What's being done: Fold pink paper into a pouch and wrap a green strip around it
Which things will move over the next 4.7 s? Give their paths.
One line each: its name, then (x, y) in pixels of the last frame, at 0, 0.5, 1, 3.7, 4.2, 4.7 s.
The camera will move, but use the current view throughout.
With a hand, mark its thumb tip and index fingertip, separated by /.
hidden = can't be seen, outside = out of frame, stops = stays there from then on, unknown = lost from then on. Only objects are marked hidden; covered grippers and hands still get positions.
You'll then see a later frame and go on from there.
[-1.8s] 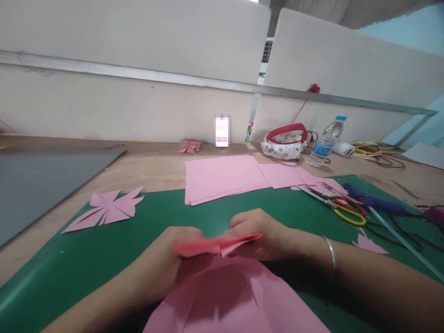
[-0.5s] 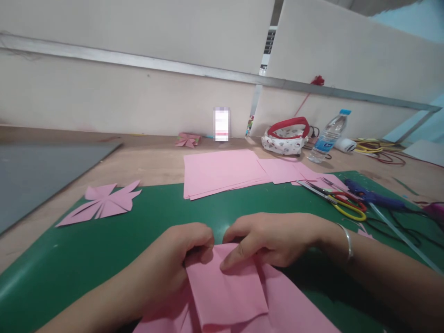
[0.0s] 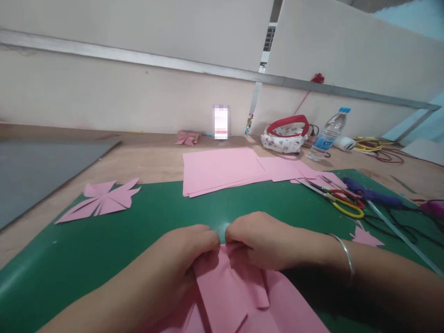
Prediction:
folded pink paper: (232, 291) (231, 297) (235, 299) (224, 262) (223, 265) (229, 257)
left hand: (193, 266)/(197, 274) (185, 286)/(196, 276) (210, 263)/(221, 255) (201, 251)/(209, 234) unknown
right hand: (240, 254)/(238, 257) (232, 255)/(240, 259) (242, 269)/(243, 268) (256, 241)/(253, 245) (244, 258)/(260, 268) (262, 245)/(265, 278)

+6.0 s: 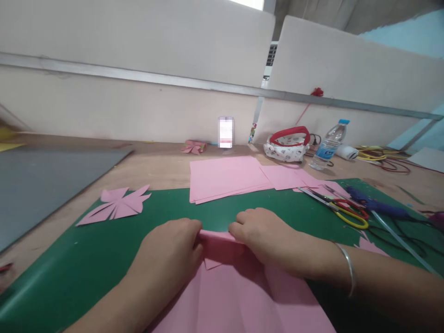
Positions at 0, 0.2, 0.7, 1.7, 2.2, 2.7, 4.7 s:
folded pink paper: (229, 282) (226, 289) (225, 293) (232, 293) (235, 299) (248, 298) (249, 309)
left hand: (189, 242)/(188, 255) (186, 245)/(189, 257) (194, 243)/(187, 263) (199, 251)/(180, 269) (181, 268)/(185, 277) (208, 250)/(210, 263) (204, 265)/(209, 277)
right hand: (251, 248)/(246, 246) (250, 263)/(237, 245) (224, 239)/(229, 244) (218, 235)/(225, 241) (255, 239)/(253, 248) (239, 247)/(242, 251) (241, 245)/(245, 256)

